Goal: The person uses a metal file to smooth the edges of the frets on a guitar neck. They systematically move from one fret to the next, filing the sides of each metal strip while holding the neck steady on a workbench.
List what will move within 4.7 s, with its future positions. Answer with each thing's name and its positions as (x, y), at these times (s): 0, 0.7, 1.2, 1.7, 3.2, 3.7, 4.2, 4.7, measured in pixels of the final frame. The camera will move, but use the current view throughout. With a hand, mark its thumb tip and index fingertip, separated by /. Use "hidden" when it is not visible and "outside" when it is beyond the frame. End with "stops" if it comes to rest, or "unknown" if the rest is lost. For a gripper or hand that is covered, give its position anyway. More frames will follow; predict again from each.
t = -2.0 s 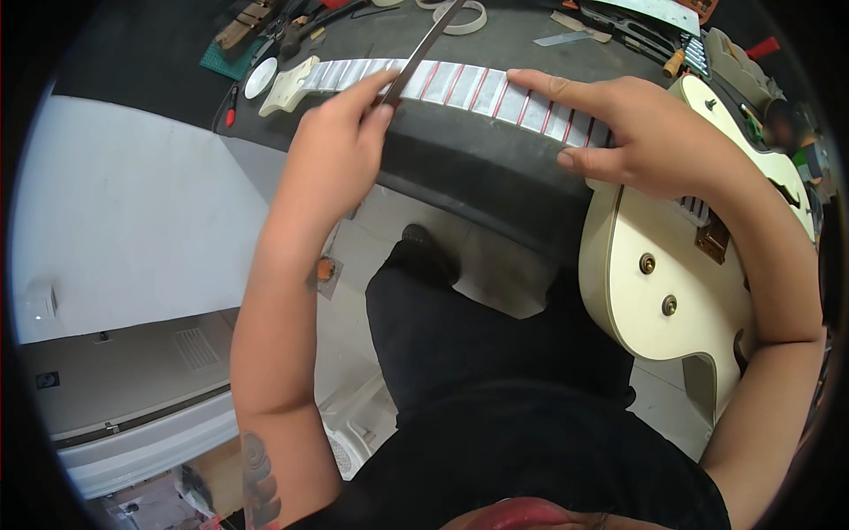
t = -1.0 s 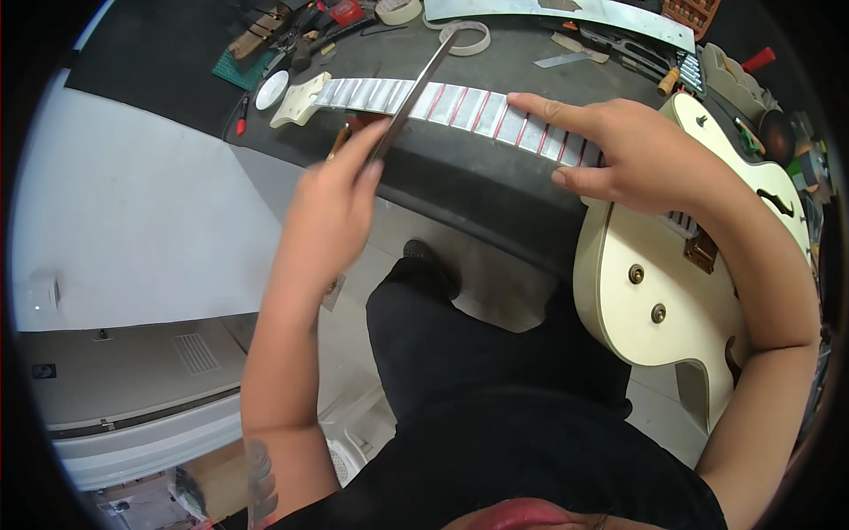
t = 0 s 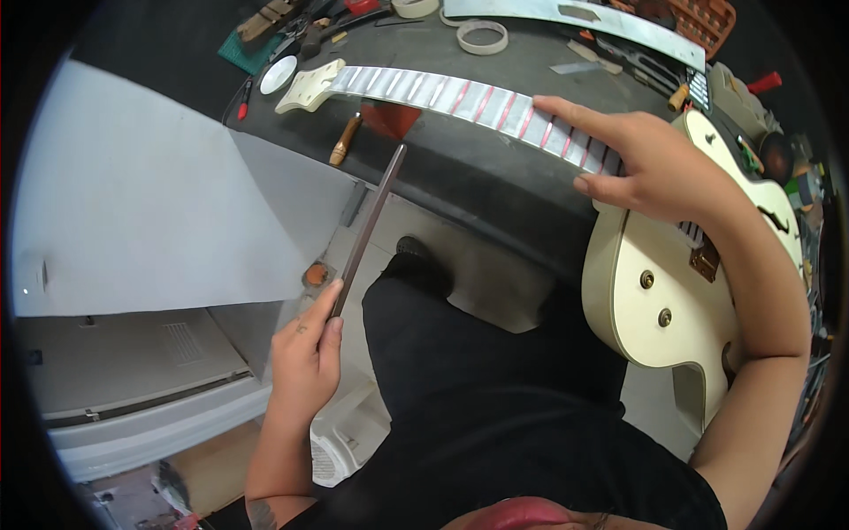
long metal file: (369, 225) (404, 137) (394, 184) (393, 187) (409, 153) (425, 119) (434, 96) (437, 87)
cream electric guitar: (646, 231) (631, 207) stops
left hand: (333, 320)/(336, 281) (367, 207)/(384, 171) (352, 270)/(362, 217) (356, 268)/(364, 213) (370, 231)/(381, 178) (383, 196)/(396, 145) (398, 166)/(411, 119) (403, 154)/(416, 106)
right hand: (593, 182)/(542, 104) (474, 126)/(514, 111) (468, 124)/(520, 114) (467, 123)/(515, 115) (472, 124)/(514, 114) (467, 122)/(515, 113) stops

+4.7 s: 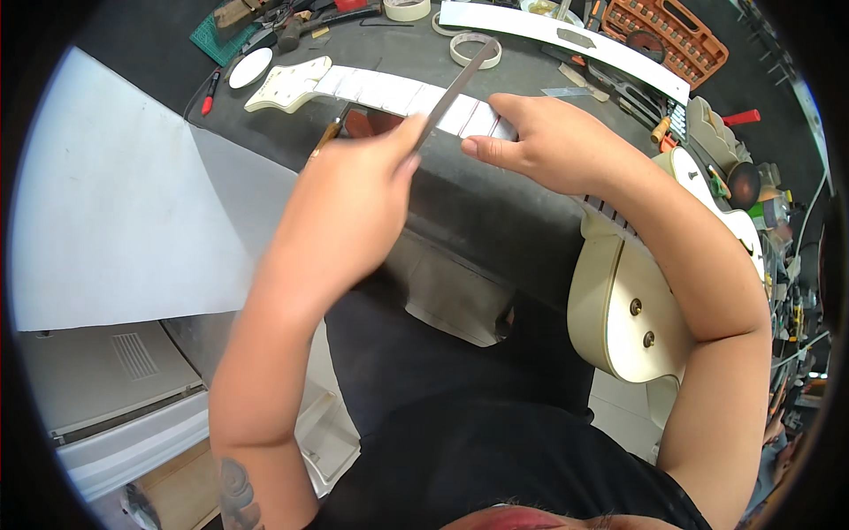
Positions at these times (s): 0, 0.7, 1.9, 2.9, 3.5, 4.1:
long metal file: (444, 105) (389, 203) (371, 229) (412, 152) (434, 118) (446, 95)
left hand: (399, 173)/(417, 121) (338, 292)/(354, 234) (328, 331)/(331, 279) (358, 238)/(380, 178) (385, 196)/(405, 146) (387, 170)/(418, 116)

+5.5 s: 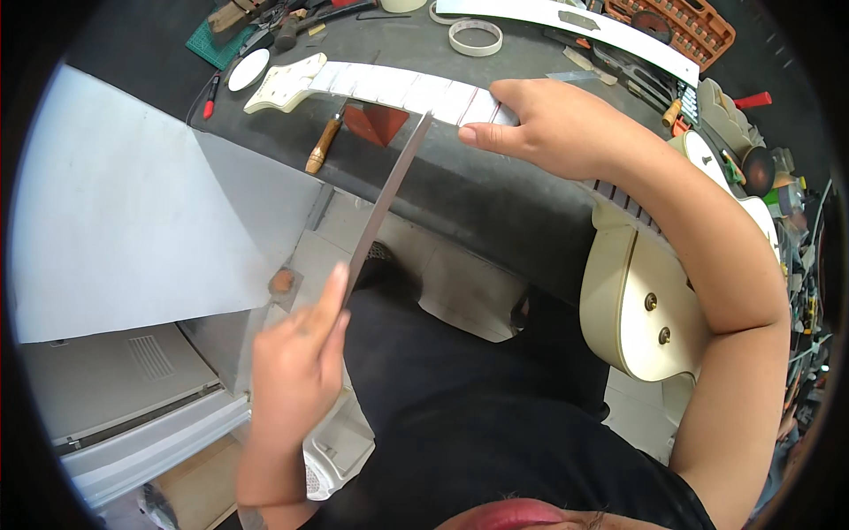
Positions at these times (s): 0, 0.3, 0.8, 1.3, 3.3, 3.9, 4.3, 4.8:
long metal file: (382, 204) (374, 202) (442, 91) (448, 70) (455, 89) (469, 78) (444, 98) (445, 121)
left hand: (342, 309)/(349, 253) (332, 318)/(335, 263) (396, 174)/(409, 122) (403, 140)/(422, 87) (396, 183)/(420, 123) (410, 160)/(428, 113) (387, 198)/(400, 145) (388, 224)/(404, 163)
right hand: (461, 131)/(510, 124) (462, 131)/(510, 125) (462, 129)/(513, 123) (458, 130)/(508, 124) (477, 153)/(506, 133) (483, 148)/(511, 135) stops

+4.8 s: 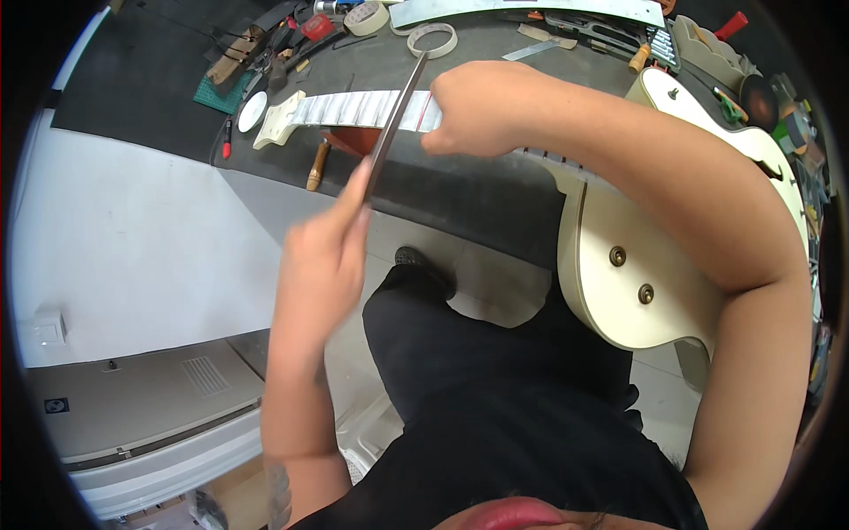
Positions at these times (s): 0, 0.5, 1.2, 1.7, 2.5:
long metal file: (390, 129) (383, 148) (404, 82) (396, 91) (381, 186)
left hand: (359, 223)/(364, 171) (353, 246)/(358, 193) (377, 159)/(378, 125) (366, 170)/(373, 126) (347, 288)/(352, 235)

